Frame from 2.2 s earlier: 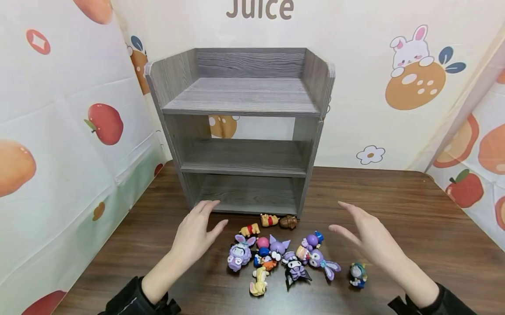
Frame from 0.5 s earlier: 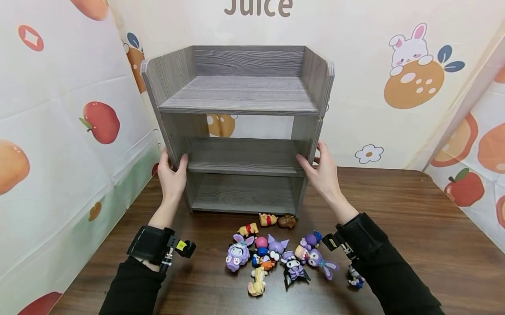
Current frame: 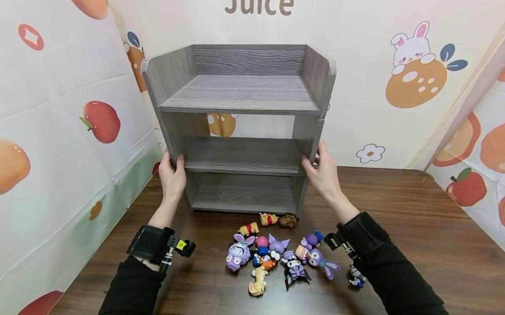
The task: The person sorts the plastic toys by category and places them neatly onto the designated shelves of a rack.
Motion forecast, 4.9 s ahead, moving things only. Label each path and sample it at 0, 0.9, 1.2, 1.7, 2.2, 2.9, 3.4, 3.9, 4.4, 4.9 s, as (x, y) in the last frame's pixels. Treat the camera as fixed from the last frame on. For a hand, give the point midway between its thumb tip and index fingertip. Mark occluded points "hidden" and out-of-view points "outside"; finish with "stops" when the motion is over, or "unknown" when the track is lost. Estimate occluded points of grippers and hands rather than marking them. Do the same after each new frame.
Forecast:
gray wooden shelf rack: (242, 131) (260, 134) (270, 134) (286, 134) (298, 135) stops
left hand: (178, 152) (191, 155) (200, 154) (215, 153) (225, 154) stops
right hand: (309, 147) (326, 152) (337, 154) (354, 156) (365, 156) (366, 159) (367, 165) (354, 206) (324, 244) (318, 258)

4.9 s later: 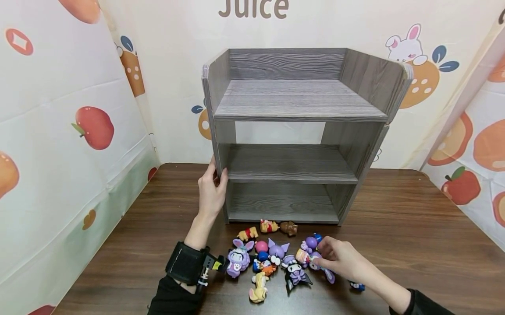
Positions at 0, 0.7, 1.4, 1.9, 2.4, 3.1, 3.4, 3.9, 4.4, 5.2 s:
purple bunny figure with cake: (315, 261) (318, 262) (326, 264) (320, 262) (322, 262) (326, 261) (335, 249) (355, 214) (369, 153) (370, 87)
right hand: (317, 260) (318, 264) (332, 265) (321, 265) (318, 263) (323, 260) (331, 247) (354, 212) (371, 154) (372, 82)

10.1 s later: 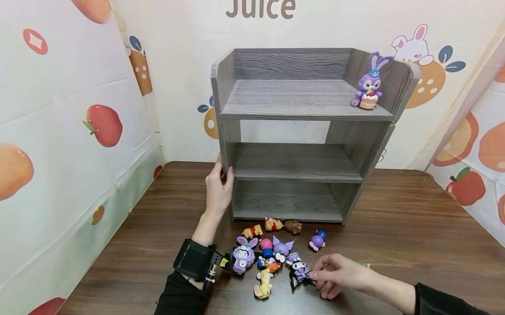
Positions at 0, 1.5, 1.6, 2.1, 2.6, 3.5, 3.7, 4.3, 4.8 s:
black Kuromi figure with striped bow: (299, 270) (324, 263) (325, 262) (315, 263) (305, 267) (309, 262) (309, 262) (314, 256) (327, 224)
right hand: (312, 279) (331, 268) (332, 266) (323, 264) (308, 267) (303, 266) (305, 267) (310, 258) (323, 225)

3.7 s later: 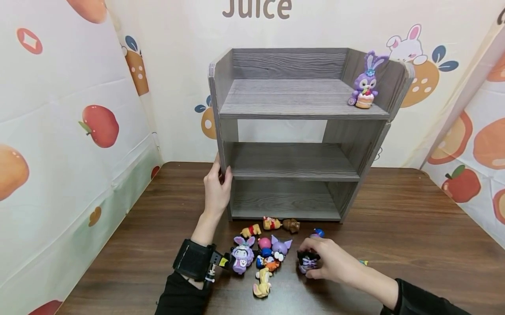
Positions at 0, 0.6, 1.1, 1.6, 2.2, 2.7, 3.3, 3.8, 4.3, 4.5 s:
black Kuromi figure with striped bow: (308, 261) (312, 254) (325, 222) (334, 170) (335, 110) (333, 88) (328, 87) stops
right hand: (303, 265) (308, 256) (321, 223) (329, 171) (331, 110) (332, 85) (329, 81) (328, 80) (327, 74) (331, 67)

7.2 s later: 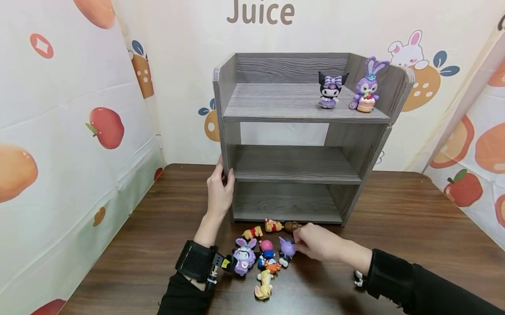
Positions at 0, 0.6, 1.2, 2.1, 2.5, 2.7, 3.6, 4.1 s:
lavender pointy-eared Kuromi figure: (286, 251) (292, 255) (293, 257) (300, 252) (300, 254) (299, 255) (299, 239) (298, 201)
right hand: (299, 251) (306, 259) (293, 258) (297, 258) (300, 259) (301, 260) (299, 242) (298, 205)

